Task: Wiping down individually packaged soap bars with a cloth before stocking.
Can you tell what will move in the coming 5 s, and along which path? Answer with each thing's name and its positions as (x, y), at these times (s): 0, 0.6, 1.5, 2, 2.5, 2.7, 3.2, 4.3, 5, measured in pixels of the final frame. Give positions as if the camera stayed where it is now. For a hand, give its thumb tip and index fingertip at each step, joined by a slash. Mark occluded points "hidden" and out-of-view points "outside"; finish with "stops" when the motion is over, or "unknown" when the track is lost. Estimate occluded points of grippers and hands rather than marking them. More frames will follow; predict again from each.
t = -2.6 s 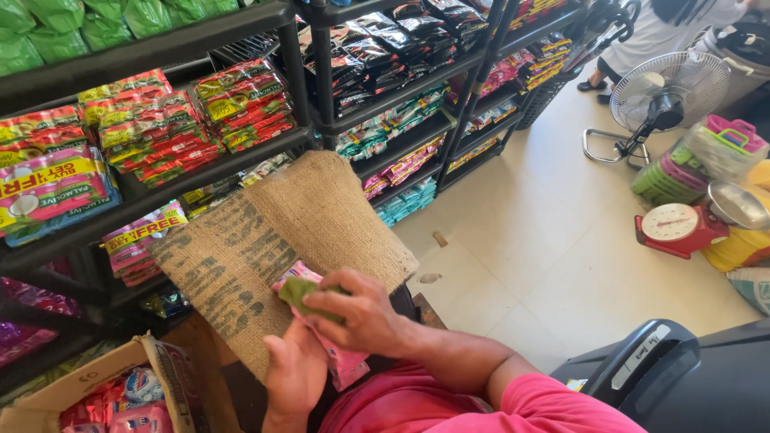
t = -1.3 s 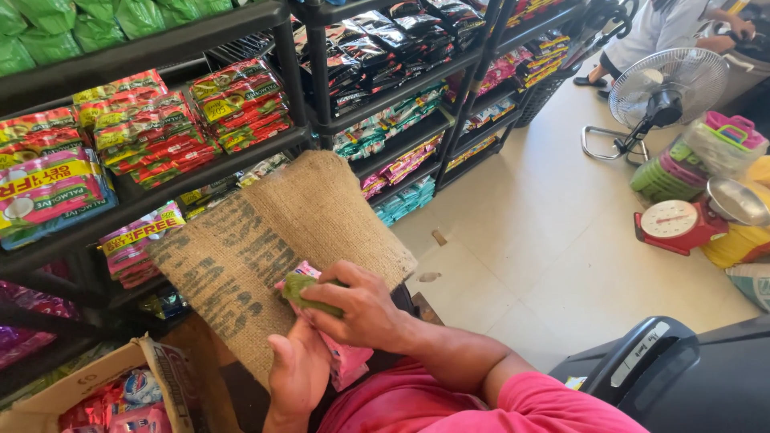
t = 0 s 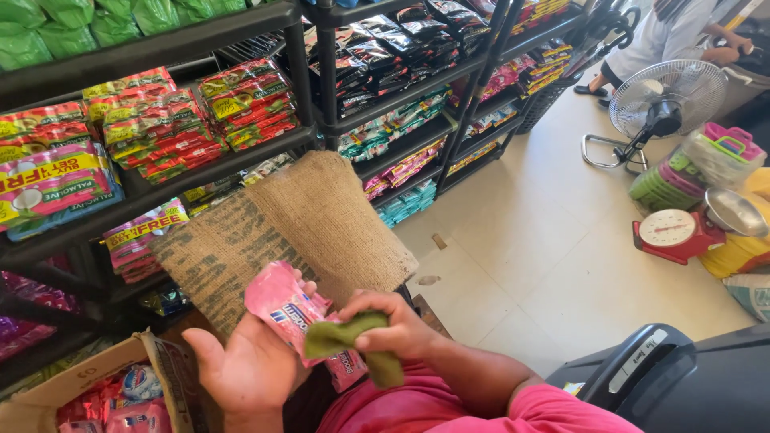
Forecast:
green cloth: (351, 339) (354, 358) (341, 297) (306, 317) (314, 317) (314, 286) (313, 287) (311, 285) (317, 328)
strip of pink Bioderm soap packs: (296, 318) (294, 306) (301, 313) (296, 298) (290, 300) (311, 317) (311, 318) (308, 315) (293, 292)
left hand: (186, 334)/(286, 272) (191, 316)/(284, 261) (245, 346)/(299, 286) (251, 353)/(304, 292) (253, 355)/(291, 279) (289, 357)/(300, 275) (288, 353)/(304, 274) (270, 343)/(297, 269) (253, 349)/(278, 271)
right hand: (360, 345)/(344, 322) (354, 354)/(335, 332) (353, 314)/(348, 285) (308, 336)/(306, 315) (313, 341)/(312, 319) (315, 308)/(315, 284) (313, 306)/(313, 287) (313, 302)/(312, 282) (316, 349)/(317, 333)

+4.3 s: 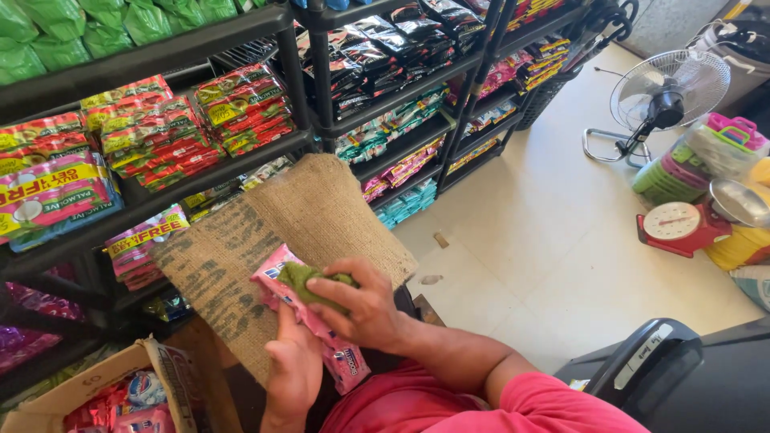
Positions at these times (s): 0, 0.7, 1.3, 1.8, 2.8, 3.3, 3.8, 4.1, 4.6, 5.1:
green cloth: (310, 286) (318, 330) (315, 339) (313, 328) (321, 324) (318, 325) (317, 334) (320, 286) (328, 293) (329, 295)
strip of pink Bioderm soap packs: (308, 316) (292, 294) (294, 292) (293, 291) (297, 292) (290, 291) (293, 292) (305, 316) stops
left hand: (270, 344)/(297, 271) (254, 350)/(278, 274) (254, 352)/(286, 280) (252, 349)/(292, 276) (255, 349)/(299, 277) (246, 350)/(290, 275) (247, 351)/(289, 276) (258, 351)/(300, 277) (251, 353)/(294, 274) (264, 345)/(303, 271)
right hand: (313, 304)/(312, 284) (317, 350)/(317, 335) (314, 361)/(311, 350) (313, 352)/(313, 338) (320, 348)/(316, 335) (316, 348)/(316, 334) (317, 356)/(315, 343) (320, 307)/(319, 285) (327, 315)/(326, 295) (328, 317)/(324, 297)

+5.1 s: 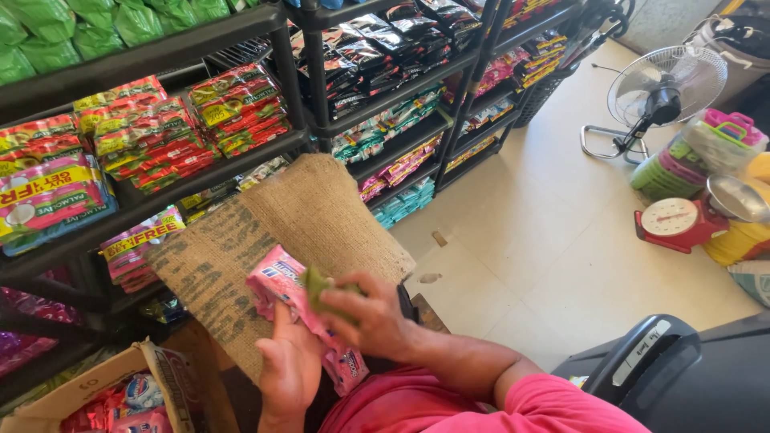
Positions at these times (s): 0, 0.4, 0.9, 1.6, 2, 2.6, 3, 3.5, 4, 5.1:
green cloth: (327, 296) (362, 320) (352, 348) (350, 304) (340, 289) (317, 288) (312, 311) (318, 334) (316, 323) (309, 307)
strip of pink Bioderm soap packs: (304, 315) (294, 308) (287, 301) (315, 290) (314, 312) (310, 313) (299, 295) stops
left hand: (263, 345)/(301, 271) (208, 349)/(274, 271) (177, 335)/(264, 265) (293, 329)/(340, 286) (291, 341)/(342, 298) (285, 350)/(340, 290) (262, 351)/(325, 292) (233, 362)/(306, 286) (246, 360)/(314, 294) (242, 360)/(312, 283)
right hand: (327, 317)/(323, 297) (354, 310)/(343, 298) (358, 351)/(324, 310) (355, 294)/(334, 261) (349, 298)/(346, 262) (324, 303)/(319, 282) (318, 330)/(314, 309) (320, 356)/(316, 339) (320, 344)/(317, 324) (311, 328)/(311, 309)

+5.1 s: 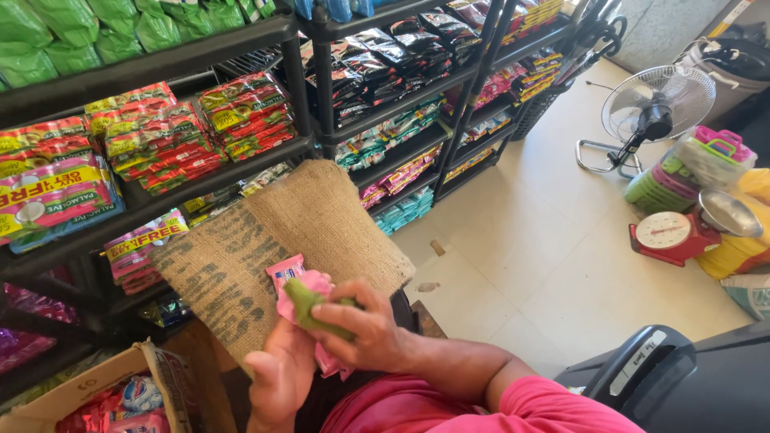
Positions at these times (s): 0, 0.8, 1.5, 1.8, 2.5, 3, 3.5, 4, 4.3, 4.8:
green cloth: (313, 308) (327, 321) (323, 303) (330, 303) (322, 306) (301, 286) (301, 283) (297, 281) (301, 322) (311, 332)
strip of pink Bioderm soap packs: (303, 296) (274, 284) (280, 287) (283, 286) (287, 283) (293, 297) (291, 298) (288, 298) (284, 287) (280, 288)
left hand: (248, 359)/(316, 285) (182, 317)/(250, 242) (208, 311)/(274, 253) (206, 304)/(270, 250) (256, 308)/(300, 288) (264, 319)/(304, 279) (273, 328)/(294, 270) (267, 326)/(288, 270) (252, 330)/(275, 274) (222, 330)/(269, 267)
right hand: (315, 329)/(315, 310) (332, 340)/(329, 320) (325, 320)/(323, 273) (328, 313)/(320, 275) (325, 318)/(316, 285) (309, 300)/(303, 276) (307, 300)/(305, 273) (302, 296)/(298, 271) (306, 335)/(300, 315) (322, 345)/(312, 324)

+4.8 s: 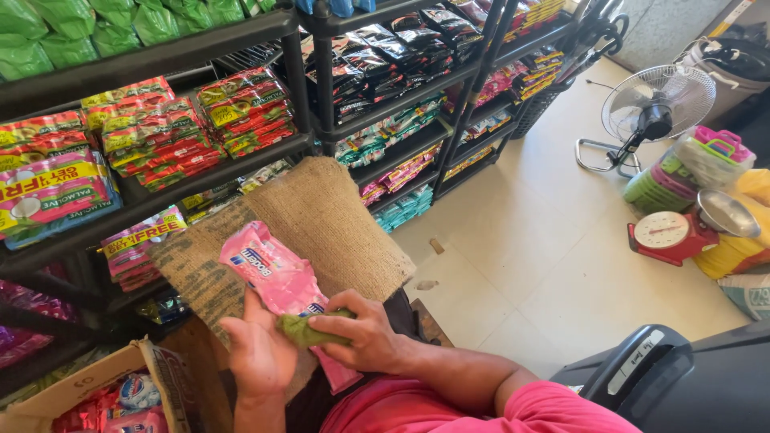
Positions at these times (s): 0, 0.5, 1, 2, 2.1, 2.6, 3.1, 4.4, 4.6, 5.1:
green cloth: (312, 328) (331, 330) (319, 308) (309, 314) (313, 316) (329, 332) (358, 347) (289, 276) (300, 313) (284, 304)
strip of pink Bioderm soap packs: (280, 284) (276, 280) (291, 276) (287, 287) (286, 285) (296, 287) (304, 305) (313, 322) (285, 288) (286, 283)
left hand: (222, 326)/(269, 264) (184, 310)/(256, 255) (258, 313)/(311, 297) (239, 326)/(286, 271) (237, 326)/(288, 270) (260, 323)/(291, 273) (296, 344)/(285, 295) (271, 317)/(294, 268) (238, 327)/(276, 274) (245, 327)/(283, 277)
right hand: (323, 341)/(312, 320) (330, 340)/(316, 320) (320, 317)/(312, 294) (320, 326)/(312, 301) (324, 327)/(315, 305) (330, 336)/(316, 319) (370, 350)/(353, 336) (293, 293)/(291, 265) (301, 332)/(296, 307) (285, 315)/(281, 295)

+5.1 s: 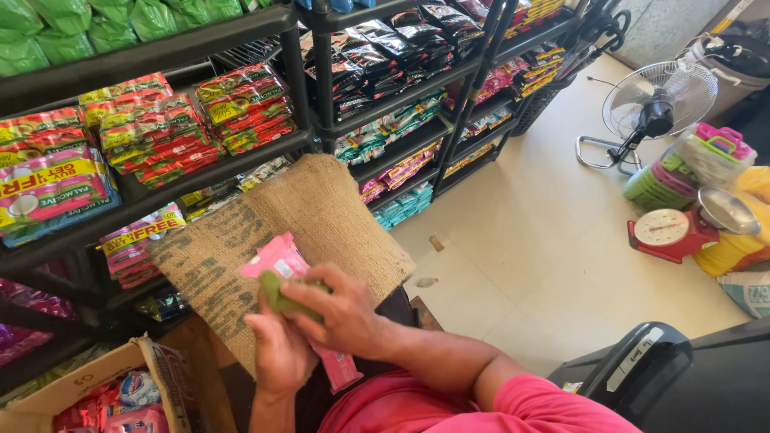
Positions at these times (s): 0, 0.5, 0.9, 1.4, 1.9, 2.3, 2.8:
green cloth: (286, 296) (281, 252) (311, 292) (283, 301) (293, 261) (317, 321) (339, 318)
strip of pink Bioderm soap packs: (289, 275) (308, 316) (277, 289) (286, 276) (312, 314) (259, 288) (254, 301)
left hand: (248, 319)/(285, 270) (255, 322)/(287, 264) (228, 327)/(260, 263) (250, 322)/(301, 280) (267, 329)/(288, 264) (193, 334)/(228, 253) (156, 387)/(263, 265)
right hand: (287, 307)/(284, 287) (283, 270)/(280, 241) (312, 310)/(308, 284) (288, 318)/(282, 298) (297, 281)/(290, 254) (324, 338)/(314, 316) (341, 336)/(321, 282)

